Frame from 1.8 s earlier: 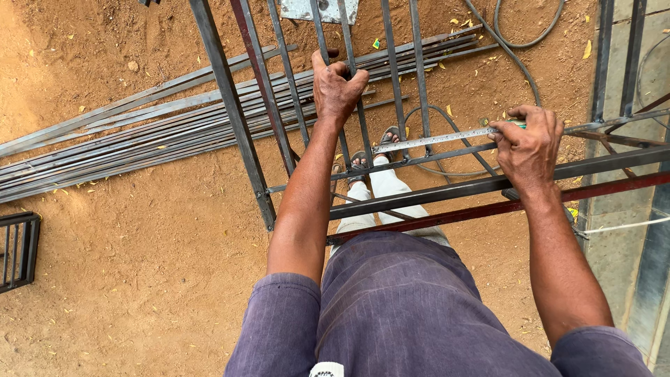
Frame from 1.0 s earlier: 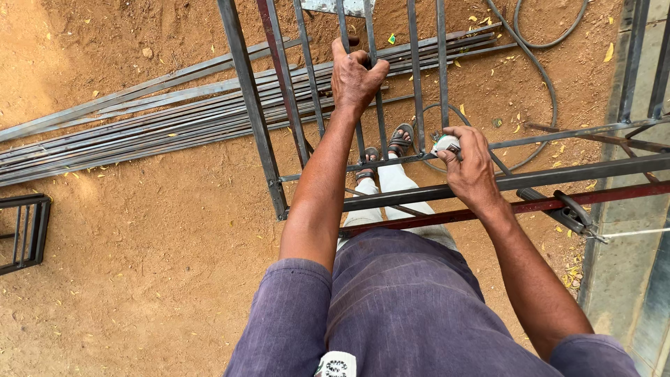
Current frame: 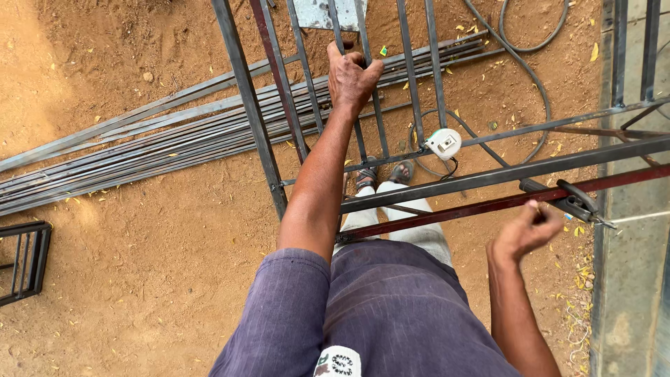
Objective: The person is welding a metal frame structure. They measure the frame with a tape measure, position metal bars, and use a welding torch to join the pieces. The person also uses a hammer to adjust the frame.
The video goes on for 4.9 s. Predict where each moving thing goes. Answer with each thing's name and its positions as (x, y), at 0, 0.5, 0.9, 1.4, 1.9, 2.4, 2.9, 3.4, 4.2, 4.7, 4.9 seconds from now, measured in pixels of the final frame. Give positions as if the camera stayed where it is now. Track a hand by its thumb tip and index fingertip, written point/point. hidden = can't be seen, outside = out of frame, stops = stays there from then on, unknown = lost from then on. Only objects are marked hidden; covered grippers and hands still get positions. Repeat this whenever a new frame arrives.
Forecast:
black welding electrode holder with rod: (571, 202) (571, 200) (611, 221) (481, 310) (452, 309) (448, 305) (447, 301) (445, 296) (445, 294) stops
left hand: (375, 65)/(365, 66) (375, 62)/(365, 65) (372, 62)/(363, 62) (372, 61)/(358, 60) (374, 59)/(361, 60) (372, 60)/(360, 58) (372, 57)/(362, 58) (373, 58)/(363, 60) (374, 58)/(355, 51) (374, 56)/(355, 48) (373, 56)/(359, 55)
right hand: (534, 200)/(542, 204) (568, 178)/(570, 193) (585, 204)/(624, 216) (434, 307)/(494, 280) (413, 304)/(440, 285) (411, 303)/(464, 271) (410, 302)/(463, 269) (408, 300)/(461, 267) (410, 300)/(461, 267) (409, 300)/(448, 274) (409, 300)/(462, 265)

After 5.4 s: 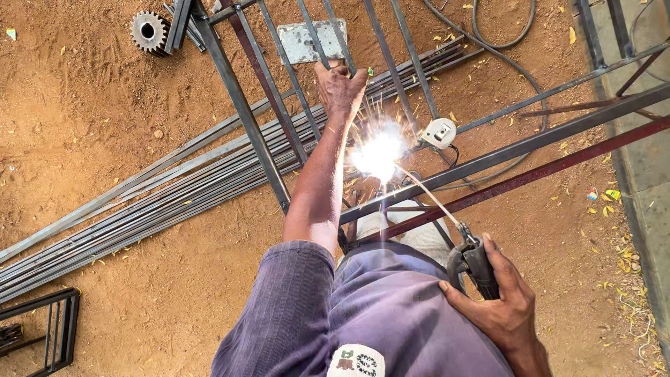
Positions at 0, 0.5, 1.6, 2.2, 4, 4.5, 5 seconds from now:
black welding electrode holder with rod: (477, 267) (480, 271) (597, 179) (529, 280) stops
long-handled steel hammer tool: hidden hidden hidden (476, 168) hidden (465, 236) (420, 224)
right hand: (443, 288)/(483, 242) (445, 289)/(491, 243) (572, 171)/(598, 174) (498, 212)/(509, 201) (496, 187)/(503, 191) (479, 259)/(485, 260) unknown

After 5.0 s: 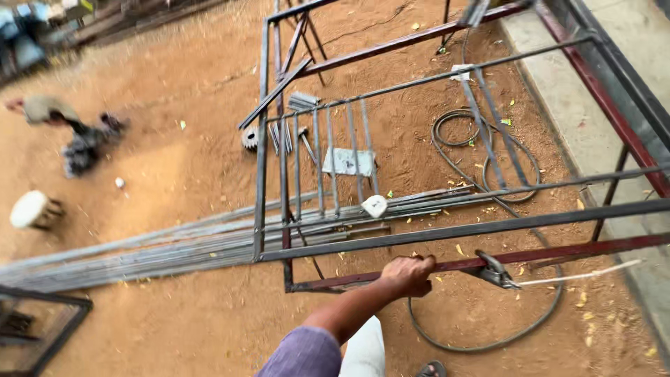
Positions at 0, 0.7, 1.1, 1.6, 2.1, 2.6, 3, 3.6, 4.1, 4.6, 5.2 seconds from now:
long-handled steel hammer tool: (417, 262) (419, 194) (407, 193) (405, 176) (362, 123) (353, 108) (353, 105) (347, 118) (353, 118) (359, 118) (365, 121)
left hand: (428, 279)/(427, 265) (388, 191)/(404, 197) (378, 187)/(389, 187) (369, 157)/(381, 167) (362, 148)/(352, 145) (364, 152)/(354, 153) (364, 148)/(359, 154) (364, 147)/(358, 154) (367, 149)/(357, 156) (363, 146)/(352, 154) (366, 144)/(355, 151)

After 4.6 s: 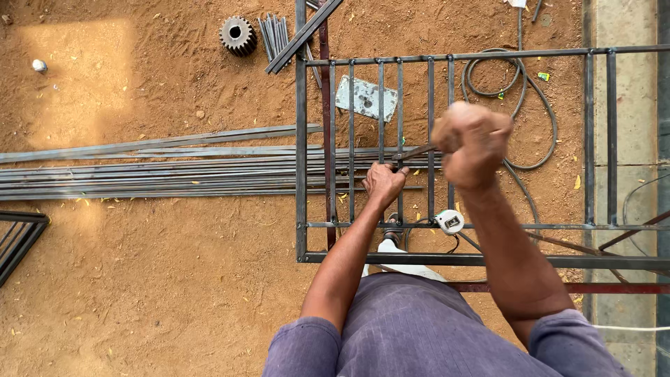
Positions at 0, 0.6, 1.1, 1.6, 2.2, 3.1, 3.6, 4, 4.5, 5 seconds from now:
long-handled steel hammer tool: (420, 151) (425, 155) (439, 157) (446, 153) (417, 163) (441, 156) (498, 186) (571, 242) (552, 278) (560, 303)
left hand: (409, 171)/(394, 173) (414, 170)/(398, 172) (415, 171)/(398, 172) (416, 168)/(400, 169) (419, 168)/(398, 168) (417, 169)/(404, 172) (416, 168)/(404, 170) (414, 186)/(402, 160) (419, 195)/(403, 154) (417, 212)/(399, 146)
right hand: (463, 117)/(452, 140) (454, 127)/(449, 155) (501, 129)/(493, 157) (521, 123)/(514, 157) (442, 144)/(438, 175) (505, 130)/(498, 164) (648, 190)/(603, 225) (638, 304)/outside (619, 329)/(657, 347) (623, 351)/(659, 373)

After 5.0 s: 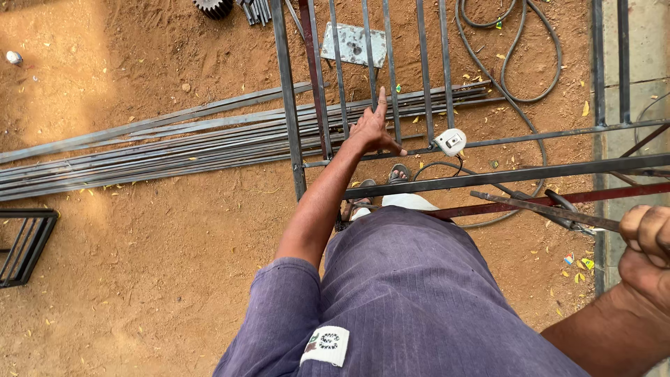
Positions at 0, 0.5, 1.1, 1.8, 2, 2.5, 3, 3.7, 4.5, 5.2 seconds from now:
black welding electrode holder with rod: (555, 210) (555, 210) (555, 210) (555, 210) (555, 210) (555, 210) (603, 192) (613, 38) outside outside
long-handled steel hammer tool: (553, 212) (574, 249) (499, 280) (485, 286) (481, 288) (470, 250) hidden hidden hidden hidden
left hand: (405, 152)/(379, 85) (394, 89)/(375, 69) (407, 122)/(402, 73) (397, 84)/(394, 66) (385, 85)/(380, 67) (390, 85)/(381, 75) (397, 98)/(385, 90) (398, 108)/(379, 91) (387, 120)/(370, 112) (383, 124)/(370, 113)
right hand: (621, 251)/(659, 264) (632, 300)/(662, 305) (519, 253)/(509, 268) (484, 270)/(475, 279) (508, 277)/(496, 284) (505, 264)/(510, 270) (543, 210)/(547, 206) (607, 159)/(608, 149) (416, 92)/(458, 23) (405, 96)/(438, 28)

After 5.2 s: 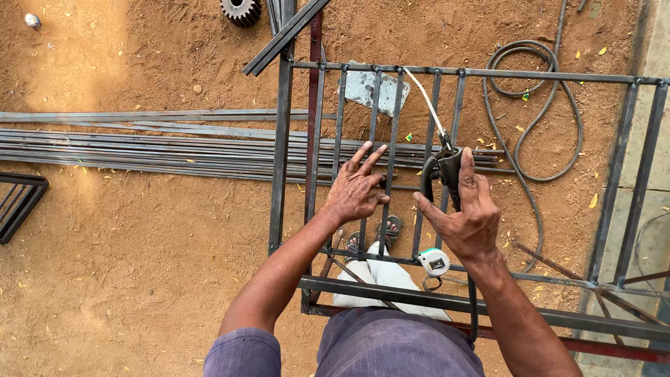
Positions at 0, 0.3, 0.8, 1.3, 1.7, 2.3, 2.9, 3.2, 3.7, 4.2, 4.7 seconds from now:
black welding electrode holder with rod: (450, 173) (446, 169) (432, 172) (461, 170) (448, 170) (446, 173) (445, 173) (444, 174) (462, 189) outside outside
left hand: (389, 201)/(378, 183) (387, 202)/(377, 186) (389, 201)/(377, 186) (389, 200)/(379, 184) (388, 201)/(377, 185) (388, 200)/(380, 182) (387, 200)/(377, 185) (388, 200)/(379, 183) (389, 201)/(381, 182) (402, 196)/(389, 174) (415, 187)/(407, 162)
right hand: (415, 199)/(467, 151) (415, 199)/(466, 149) (416, 200)/(456, 154) (426, 196)/(483, 148) (420, 198)/(469, 149) (420, 199)/(468, 151) (419, 198)/(468, 149) (418, 198)/(466, 149) (423, 201)/(482, 156) (464, 302)/(542, 271) outside

